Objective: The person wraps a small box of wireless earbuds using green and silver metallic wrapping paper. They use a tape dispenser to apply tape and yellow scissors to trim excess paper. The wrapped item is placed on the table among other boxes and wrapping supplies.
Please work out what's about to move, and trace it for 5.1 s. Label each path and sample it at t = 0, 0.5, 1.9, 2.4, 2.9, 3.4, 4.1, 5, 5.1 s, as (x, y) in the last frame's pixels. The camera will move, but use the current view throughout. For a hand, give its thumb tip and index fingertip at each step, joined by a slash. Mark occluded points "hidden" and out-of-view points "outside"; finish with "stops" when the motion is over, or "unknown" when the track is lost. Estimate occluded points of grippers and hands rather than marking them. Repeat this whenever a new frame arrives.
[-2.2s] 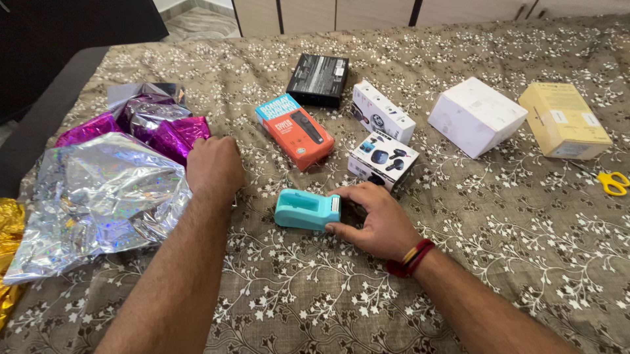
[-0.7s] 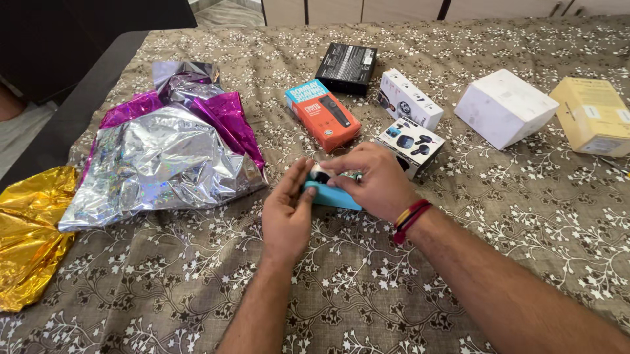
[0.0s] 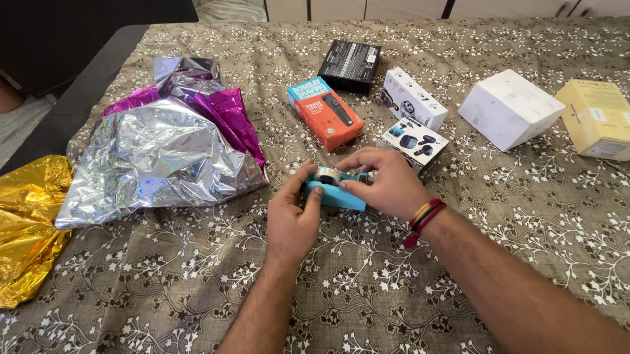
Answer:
small clear tape roll: (327, 176) (324, 178) (329, 166) (401, 234) (410, 242) (416, 254) (420, 258) (417, 259) (417, 246)
left hand: (317, 189)/(315, 166) (325, 192)/(312, 159) (325, 188)/(304, 148) (395, 238)/(394, 214) (423, 260)/(419, 222) (430, 268)/(430, 239) (434, 275)/(432, 241) (425, 268)/(432, 241) (418, 258)/(423, 228)
right hand: (342, 186)/(339, 169) (340, 198)/(334, 155) (343, 177)/(341, 163) (427, 249)/(420, 230) (436, 253)/(427, 239) (438, 257)/(427, 253) (441, 267)/(430, 257) (433, 254)/(422, 254) (435, 250)/(420, 239)

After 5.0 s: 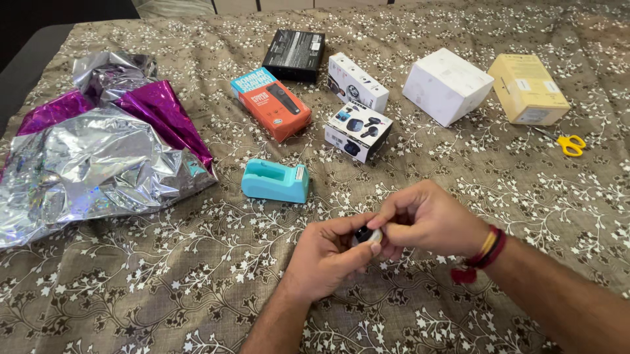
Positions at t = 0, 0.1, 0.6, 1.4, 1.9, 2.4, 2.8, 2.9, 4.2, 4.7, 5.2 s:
small clear tape roll: (367, 236) (366, 224) (350, 220) (354, 215) (361, 223) (358, 224) (344, 230) (346, 232) (339, 219) (342, 215) (375, 210)
left hand: (373, 244)/(380, 217) (366, 235)/(370, 206) (338, 217)/(347, 207) (355, 230)/(353, 216) (355, 232)/(356, 224) (350, 228)/(351, 222) (333, 210)/(350, 211) (336, 209)/(352, 216) (333, 213)/(348, 221) (327, 206)/(345, 222) (378, 223)/(379, 195)
right hand: (381, 230)/(370, 231) (381, 225)/(367, 217) (375, 222)/(360, 213) (373, 227)/(367, 213) (371, 221)/(362, 217) (374, 222)/(369, 220) (361, 239)/(354, 215) (359, 240)/(349, 204) (363, 226)/(355, 218) (355, 235)/(349, 214) (400, 229)/(399, 203)

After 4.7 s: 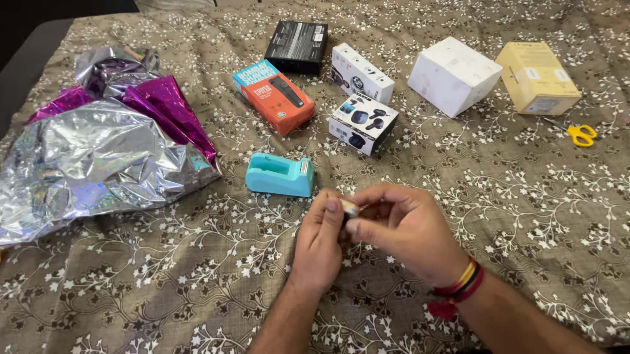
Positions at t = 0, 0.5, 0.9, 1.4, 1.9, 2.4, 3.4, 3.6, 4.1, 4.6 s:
small clear tape roll: (348, 209) (382, 203) (412, 205) (393, 192) (363, 217) (367, 221) (362, 227) (362, 228) (362, 229) (353, 212)
left hand: (333, 200)/(351, 217) (385, 216)/(386, 188) (410, 220)/(414, 183) (394, 211)/(396, 183) (365, 223)/(368, 207) (368, 226)/(372, 213) (364, 224)/(371, 212) (365, 223)/(371, 214) (364, 223)/(372, 215) (354, 219)/(353, 209)
right hand: (361, 229)/(355, 208) (408, 222)/(406, 196) (442, 224)/(453, 194) (429, 208)/(426, 179) (385, 228)/(376, 220) (386, 231)/(377, 223) (377, 231)/(368, 221) (372, 232)/(367, 228) (376, 232)/(370, 227) (392, 225)/(384, 210)

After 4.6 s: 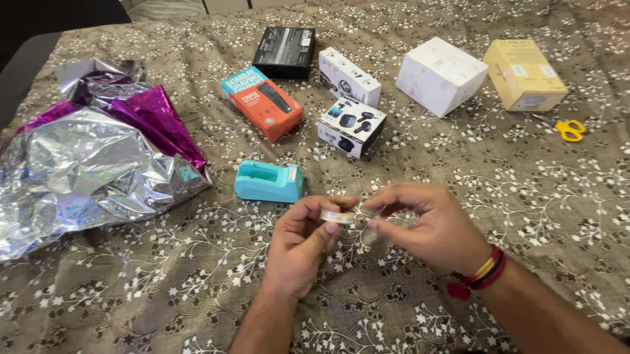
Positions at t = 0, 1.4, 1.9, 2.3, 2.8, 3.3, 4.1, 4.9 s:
small clear tape roll: (339, 216) (366, 225) (369, 230) (370, 236) (364, 224) (374, 228) (371, 227) (382, 230)
left hand: (340, 223)/(338, 214) (382, 240)/(379, 221) (383, 243)/(386, 213) (374, 243)/(393, 219) (377, 234)/(384, 206) (391, 245)/(383, 215) (373, 235)/(379, 221) (375, 233)/(378, 214)
right hand: (378, 228)/(369, 213) (461, 194)/(460, 185) (402, 230)/(388, 237) (401, 229)/(401, 237) (416, 218)/(405, 217) (393, 230)/(428, 175) (401, 235)/(415, 188) (411, 253)/(422, 210)

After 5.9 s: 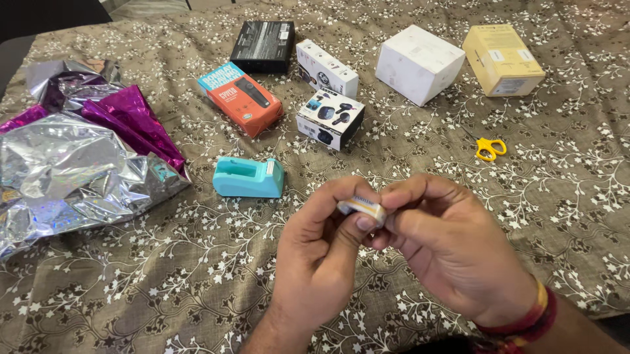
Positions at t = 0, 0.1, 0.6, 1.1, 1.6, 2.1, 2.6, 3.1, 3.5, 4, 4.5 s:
turquoise tape dispenser: (248, 178) (248, 178) (248, 178) (248, 178) (248, 178) (248, 178) (248, 178) (234, 181) (223, 153) (214, 153) (214, 153)
small clear tape roll: (361, 210) (364, 206) (342, 221) (343, 220) (325, 202) (297, 202) (230, 164) (222, 171) (212, 141) (207, 142) (207, 142)
silver holographic wrapping sheet: (76, 177) (76, 177) (76, 177) (76, 177) (76, 177) (76, 177) (76, 177) (76, 177) (76, 177) (37, 201) (29, 208)
left hand: (370, 218)/(375, 198) (371, 217)/(374, 195) (346, 224)/(353, 215) (347, 227)/(354, 215) (320, 212)/(322, 186) (293, 220)/(291, 193) (214, 205)/(202, 181) (207, 208)/(198, 188) (113, 187)/(96, 157) (111, 195)/(117, 185) (135, 225)/(131, 245)
right hand: (399, 212)/(396, 200) (400, 211)/(395, 197) (361, 220)/(358, 220) (361, 222)/(360, 223) (343, 214)/(338, 200) (323, 200)/(314, 187) (245, 170)/(243, 157) (232, 202)/(228, 136) (232, 177)/(236, 135) (258, 191)/(256, 149) (258, 191)/(253, 163)

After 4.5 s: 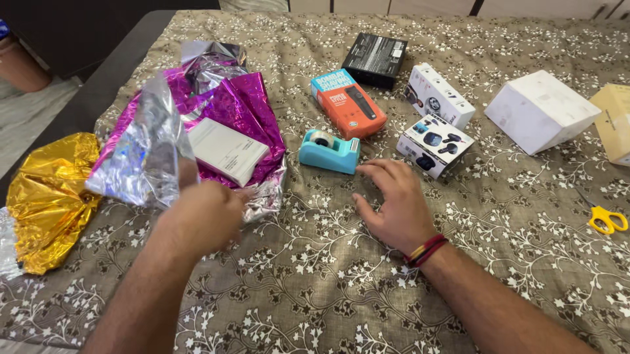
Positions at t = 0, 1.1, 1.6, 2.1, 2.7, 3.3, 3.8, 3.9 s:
silver holographic wrapping sheet: (153, 157) (116, 158) (122, 164) (137, 183) (128, 182) (126, 176) (119, 208) (114, 212)
magenta foil wrapping sheet: (234, 118) (234, 118) (234, 118) (234, 118) (229, 120) (236, 124) (293, 91) (306, 80)
white and green iPhone box: (226, 149) (222, 151) (232, 161) (224, 155) (216, 157) (165, 133) (162, 139) (164, 140)
left hand: (246, 200)/(234, 215) (224, 185)/(255, 134) (245, 202)/(255, 132) (269, 187)/(260, 144) (257, 192)/(254, 158) (199, 152)/(167, 137) (163, 154)/(167, 149) (171, 159)/(176, 148)
right hand: (356, 199)/(359, 170) (356, 200)/(355, 168) (353, 199)/(355, 168) (285, 167)/(275, 154) (280, 178)/(274, 177) (289, 169)/(272, 155) (343, 118)/(344, 107) (361, 118)/(361, 107)

